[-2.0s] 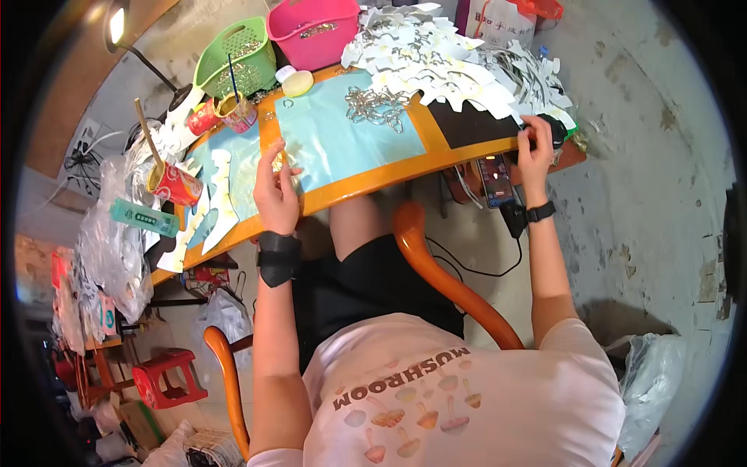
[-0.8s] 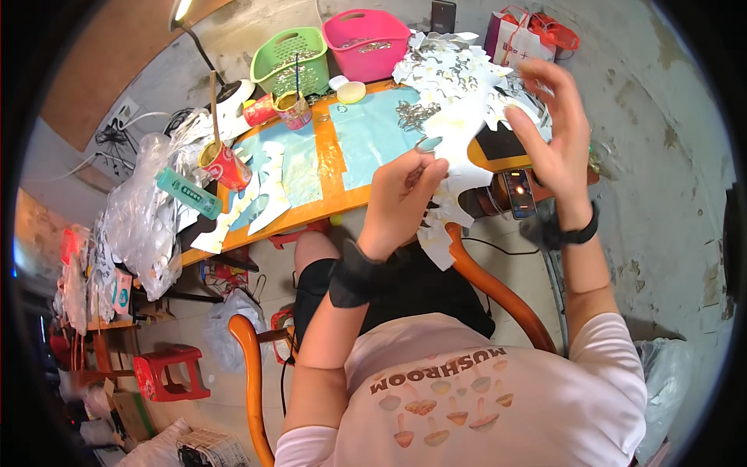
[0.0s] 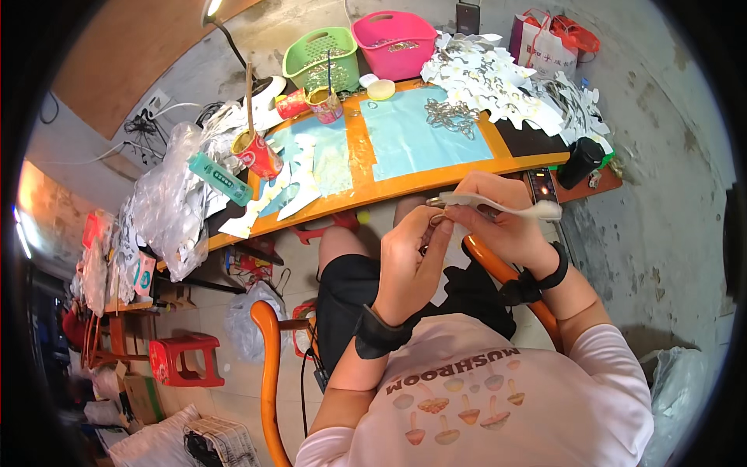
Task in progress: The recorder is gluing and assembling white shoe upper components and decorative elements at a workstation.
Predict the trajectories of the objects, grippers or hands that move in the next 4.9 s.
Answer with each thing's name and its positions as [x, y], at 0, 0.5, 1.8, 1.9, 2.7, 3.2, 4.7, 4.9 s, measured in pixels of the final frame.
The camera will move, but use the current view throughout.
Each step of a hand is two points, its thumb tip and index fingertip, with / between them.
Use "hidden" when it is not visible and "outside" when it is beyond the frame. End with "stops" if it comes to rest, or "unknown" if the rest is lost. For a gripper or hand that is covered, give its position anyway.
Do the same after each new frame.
white shoe upper piece with metal rings: [465, 212] [463, 214] [444, 220] [444, 220] [441, 213] [444, 210] [446, 206] [439, 212]
left hand: [447, 224]/[446, 219] [447, 223]/[449, 221] [433, 221]/[440, 208] [431, 220]/[439, 206] [432, 219]/[440, 229] [434, 222]/[435, 236] [432, 213]/[436, 228] [427, 213]/[432, 228]
right hand: [448, 215]/[445, 203] [455, 185]/[439, 180] [447, 194]/[426, 196] [449, 190]/[426, 193] [441, 227]/[423, 207] [467, 180]/[434, 189] [445, 192]/[438, 206] [445, 195]/[438, 202]

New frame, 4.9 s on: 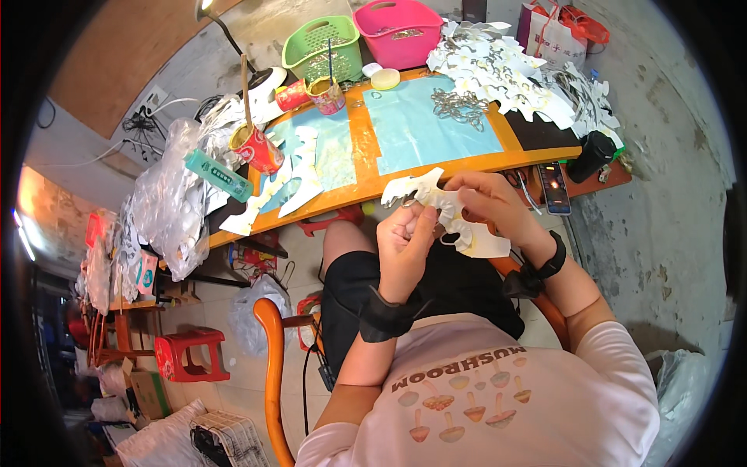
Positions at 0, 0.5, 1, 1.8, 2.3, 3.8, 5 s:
left hand: [433, 212]/[439, 226] [420, 212]/[432, 223] [424, 213]/[430, 232] [435, 223]/[442, 235] [444, 231]/[434, 235] [421, 209]/[435, 229] [418, 211]/[429, 239]
right hand: [453, 193]/[445, 200] [442, 226]/[428, 216] [447, 222]/[434, 214] [451, 212]/[451, 224] [444, 221]/[457, 226] [454, 211]/[433, 216] [443, 229]/[432, 223]

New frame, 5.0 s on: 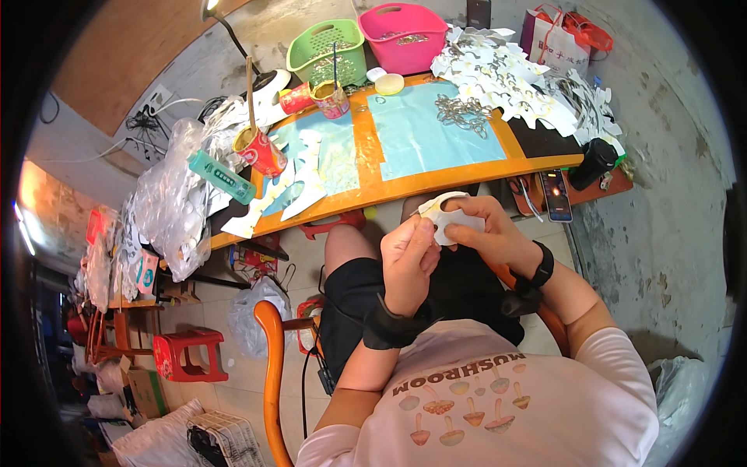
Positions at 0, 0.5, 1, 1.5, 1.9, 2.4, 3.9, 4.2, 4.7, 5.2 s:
white shoe upper piece with metal rings: [446, 214] [449, 208] [455, 206] [436, 205] [440, 191] [477, 164] [463, 93] stops
white shoe upper piece with metal rings: hidden hidden hidden hidden hidden hidden [545, 103] [543, 75] [461, 108] [445, 107]
left hand: [422, 217]/[432, 246] [450, 233]/[433, 247] [423, 220]/[437, 230] [408, 209]/[421, 216] [431, 217]/[433, 224] [428, 208]/[425, 201] [399, 171]/[396, 168] [470, 100]/[455, 59] [449, 85]/[458, 96] [434, 91]/[437, 93]
right hand: [446, 235]/[436, 229] [447, 224]/[446, 225] [455, 211]/[445, 216] [483, 201]/[445, 201] [459, 190]/[437, 193] [481, 152]/[461, 140] [556, 92]/[552, 79] [550, 57]/[534, 45] [503, 57]/[483, 65] [439, 95]/[435, 93]

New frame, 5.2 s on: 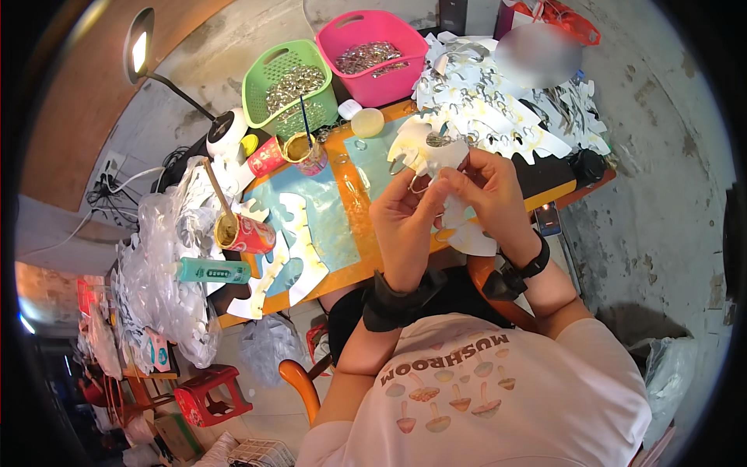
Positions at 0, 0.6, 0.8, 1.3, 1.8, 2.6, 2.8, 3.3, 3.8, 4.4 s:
white shoe upper piece with metal rings: [444, 173] [429, 179] [473, 170] [512, 135] hidden hidden hidden hidden hidden hidden
white shoe upper piece with yellow glue: [303, 246] [303, 246] [303, 246] [308, 240] [306, 240] [309, 242] [332, 254] [340, 258] [357, 258] [355, 258]
small metal ring: hidden hidden hidden hidden hidden hidden [433, 165] [415, 233] [395, 250] [385, 258]
left hand: [438, 178]/[440, 173] [423, 185]/[423, 188] [429, 221]/[411, 194] [339, 276]/[320, 258] [339, 280]/[314, 257] [328, 273]/[304, 265] [355, 277]/[344, 269] [352, 272]/[357, 269] [374, 274]/[373, 270] [378, 275]/[372, 271]
right hand: [443, 176]/[434, 166] [443, 174]/[424, 169] [476, 136]/[468, 134] [533, 110]/[544, 88] [397, 186]/[394, 179] [443, 157]/[439, 146] [438, 166]/[432, 155] [422, 229]/[421, 222] [401, 254]/[393, 253] [385, 255]/[388, 254]

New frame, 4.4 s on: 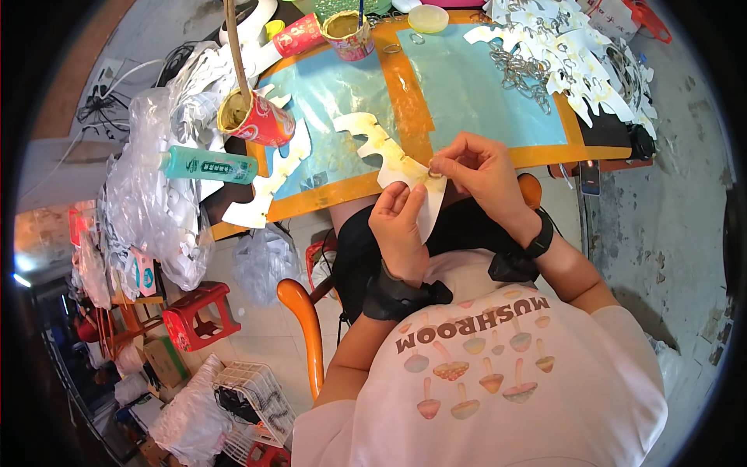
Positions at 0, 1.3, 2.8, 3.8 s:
white shoe upper piece with yellow glue: [394, 162] [389, 157] [437, 136] [440, 136]
small metal ring: [433, 168] [421, 168] [474, 135] [467, 135]
left hand: [417, 187]/[409, 183] [412, 176]/[405, 172] [469, 148]/[470, 126] [465, 163]/[472, 146]
right hand: [435, 163]/[437, 164] [428, 176]/[429, 163] [486, 149]/[485, 141] [480, 145]/[487, 141]

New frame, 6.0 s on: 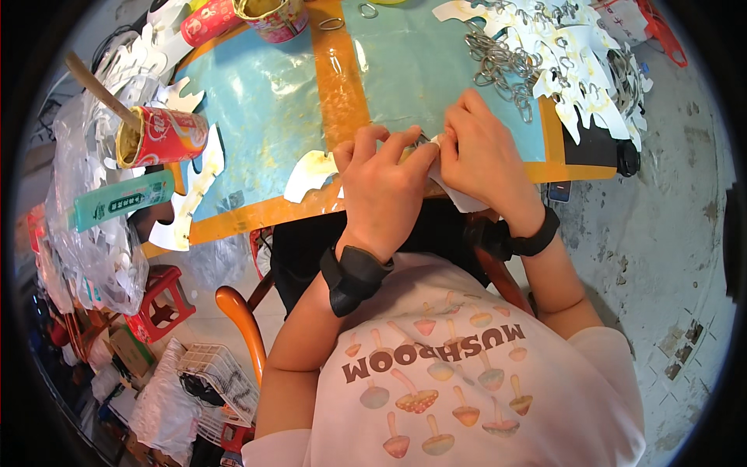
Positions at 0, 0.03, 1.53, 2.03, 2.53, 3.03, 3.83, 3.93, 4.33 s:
left hand: [419, 163]/[429, 149] [418, 164]/[428, 150] [411, 152]/[403, 148] [413, 154]/[408, 152] [410, 158]/[403, 157] [405, 157]/[396, 155] [394, 182]/[408, 153] [394, 181]/[410, 151] [398, 177]/[416, 151]
right hand: [448, 134]/[454, 130] [449, 135]/[454, 130] [439, 160]/[414, 130] [449, 171]/[438, 129] [438, 159]/[423, 125] [437, 165]/[424, 140] [443, 166]/[432, 157] [449, 158]/[442, 147] [450, 172]/[447, 152]

